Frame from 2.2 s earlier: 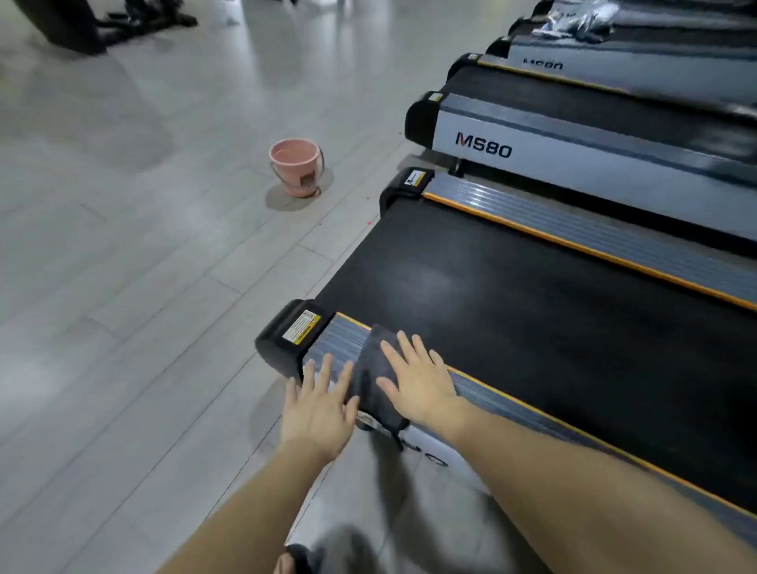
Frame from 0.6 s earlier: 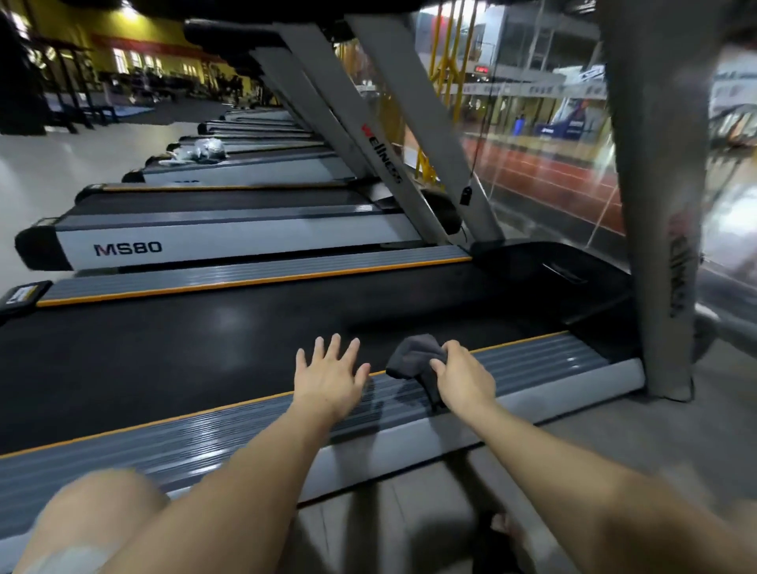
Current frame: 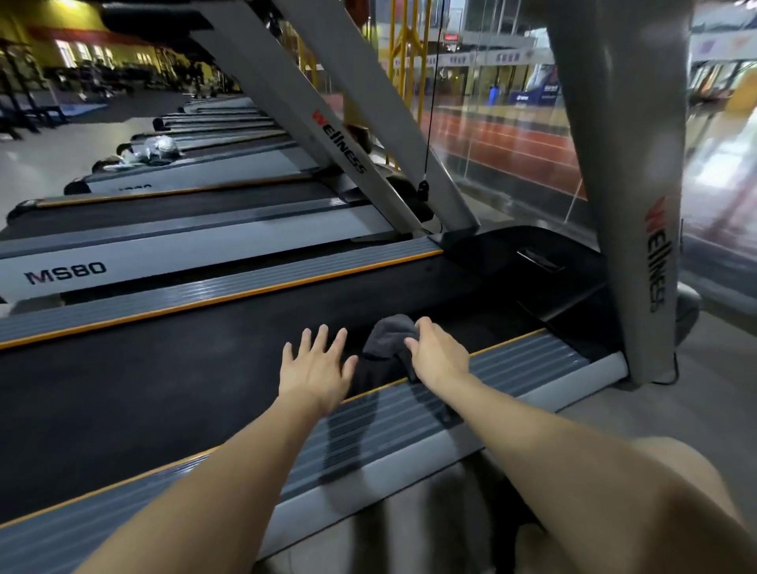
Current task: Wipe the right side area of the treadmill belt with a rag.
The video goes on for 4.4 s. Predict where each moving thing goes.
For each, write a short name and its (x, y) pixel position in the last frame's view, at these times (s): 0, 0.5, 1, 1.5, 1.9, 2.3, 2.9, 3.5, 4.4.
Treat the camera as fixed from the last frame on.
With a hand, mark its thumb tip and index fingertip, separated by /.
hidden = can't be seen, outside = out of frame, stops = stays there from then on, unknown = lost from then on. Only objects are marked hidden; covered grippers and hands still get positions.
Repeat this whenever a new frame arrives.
dark gray rag: (393, 340) (421, 332) (416, 345) (420, 294) (412, 303) (418, 278) (400, 275) (401, 268) (397, 268)
left hand: (352, 353)/(342, 327) (379, 339)/(368, 312) (383, 352)/(376, 329) (378, 319)/(375, 304) (382, 306)/(378, 296) (382, 293)/(380, 283) stops
right hand: (410, 336)/(419, 334) (436, 329)/(446, 329) (431, 342)/(439, 341) (429, 296)/(436, 293) (415, 307)/(422, 298) (423, 281)/(428, 270) (403, 276)/(400, 268) (406, 269)/(403, 263) (401, 270)/(400, 267)

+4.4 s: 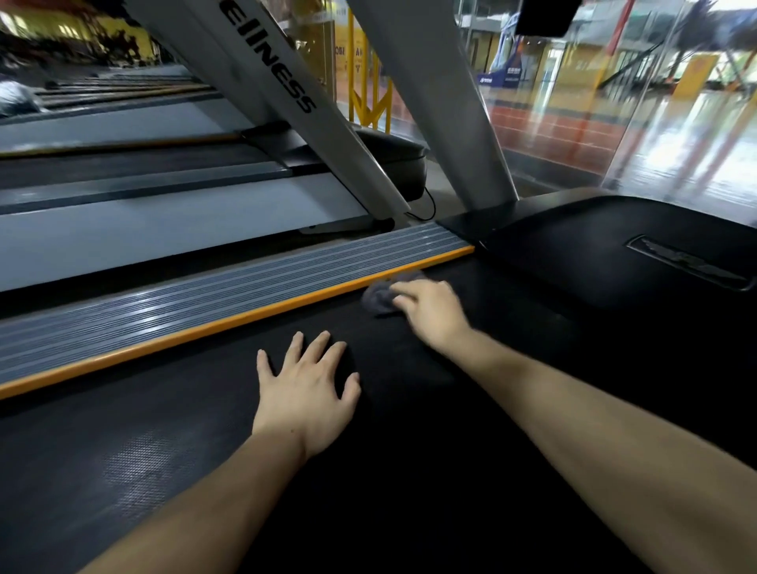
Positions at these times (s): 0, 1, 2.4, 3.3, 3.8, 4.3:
dark gray rag: (388, 296) (458, 277) (465, 294) (427, 335) (442, 334) (443, 351)
left hand: (356, 368)/(345, 338) (372, 379)/(368, 349) (416, 391)/(399, 362) stops
right hand: (398, 300)/(395, 291) (467, 287)/(463, 277) (482, 304)/(473, 289) (442, 348)/(432, 330) (456, 349)/(445, 330) (458, 365)/(447, 346)

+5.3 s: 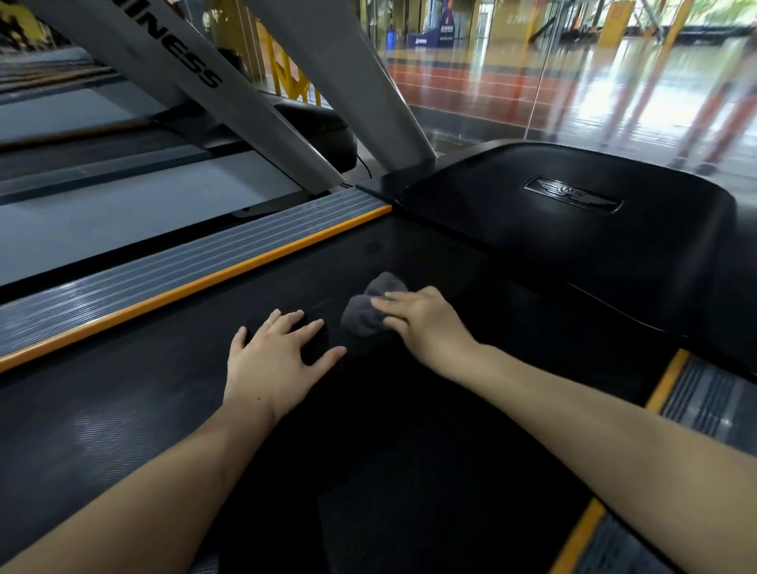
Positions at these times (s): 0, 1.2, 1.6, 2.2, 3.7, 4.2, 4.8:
dark gray rag: (371, 307) (394, 305) (398, 317) (406, 322) (494, 284) (492, 288) (459, 327)
left hand: (341, 343)/(321, 316) (330, 340)/(324, 328) (414, 385)/(354, 333) (403, 383)/(368, 344) (398, 377)/(366, 341) (404, 382)/(367, 340) (406, 384)/(368, 341)
right hand: (389, 319)/(381, 301) (413, 313)/(403, 297) (419, 326)/(408, 313) (426, 337)/(413, 317) (504, 294)/(497, 276) (502, 296)/(493, 282) (461, 346)/(450, 327)

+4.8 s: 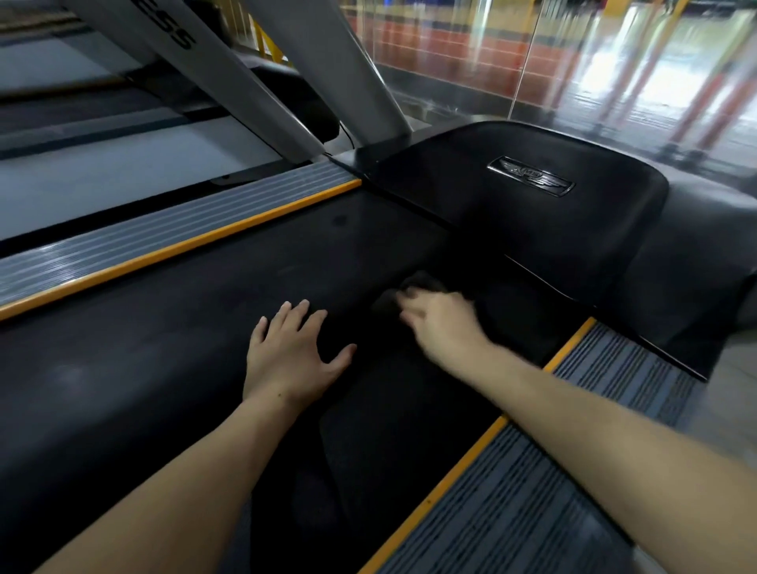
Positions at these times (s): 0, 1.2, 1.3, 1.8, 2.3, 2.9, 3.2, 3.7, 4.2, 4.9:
dark gray rag: (405, 295) (408, 323) (449, 289) (438, 305) (402, 334) (473, 292) (470, 290) (466, 295) (459, 299) (425, 352)
left hand: (352, 342)/(323, 305) (352, 341)/(326, 307) (351, 339)/(326, 306) (350, 344)/(337, 318) (389, 394)/(352, 336) (399, 416)/(347, 342) stops
right hand: (405, 311)/(397, 294) (426, 327)/(410, 314) (466, 289)/(454, 277) (462, 310)/(449, 291) (416, 349)/(398, 333) (464, 308)/(469, 280) (470, 306)/(468, 283) (467, 304)/(466, 285) (469, 308)/(464, 306) (436, 363)/(424, 346)

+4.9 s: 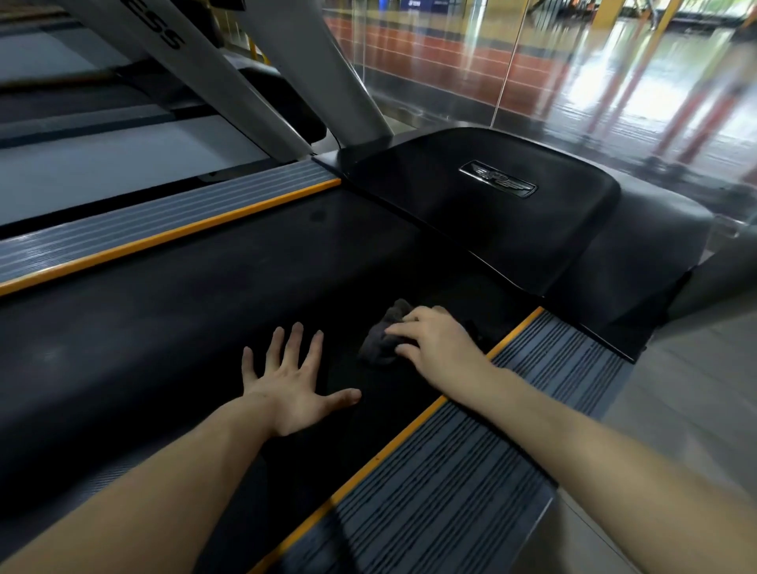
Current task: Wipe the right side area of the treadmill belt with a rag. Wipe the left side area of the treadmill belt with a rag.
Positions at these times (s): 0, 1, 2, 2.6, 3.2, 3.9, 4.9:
dark gray rag: (388, 335) (404, 334) (329, 330) (232, 244) (188, 249) (71, 286) (208, 238)
left hand: (360, 389)/(317, 329) (359, 391)/(317, 331) (216, 372)/(218, 342) (118, 308)/(125, 292) (45, 331)/(53, 317) (9, 353)/(22, 343) (14, 350)/(24, 342)
right hand: (398, 345)/(388, 330) (415, 338)/(416, 323) (337, 329)/(337, 317) (239, 242)/(240, 235) (199, 253)/(200, 241) (78, 296)/(82, 294) (215, 258)/(203, 249)

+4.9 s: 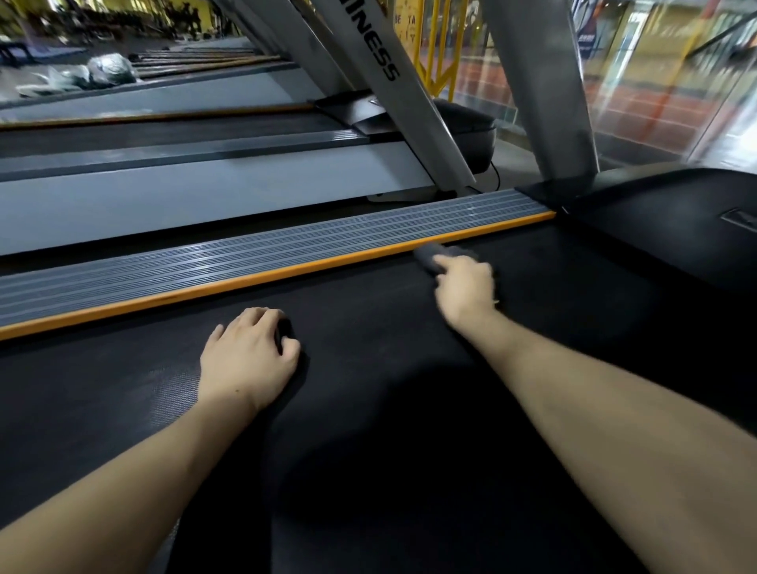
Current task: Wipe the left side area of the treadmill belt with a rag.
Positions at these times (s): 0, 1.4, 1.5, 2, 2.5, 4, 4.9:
dark gray rag: (440, 257) (352, 304) (430, 279) (383, 301) (350, 315) (384, 324) (505, 318)
left hand: (283, 338)/(285, 331) (288, 340)/(283, 326) (289, 338)/(285, 324) (287, 340)/(283, 319) (299, 336)/(287, 316) (293, 333)/(284, 319) (318, 424)/(317, 401)
right hand: (443, 279)/(430, 268) (367, 315)/(356, 303) (447, 291)/(437, 282) (397, 315)/(389, 304) (363, 328)/(362, 312) (396, 343)/(391, 314) (523, 330)/(514, 304)

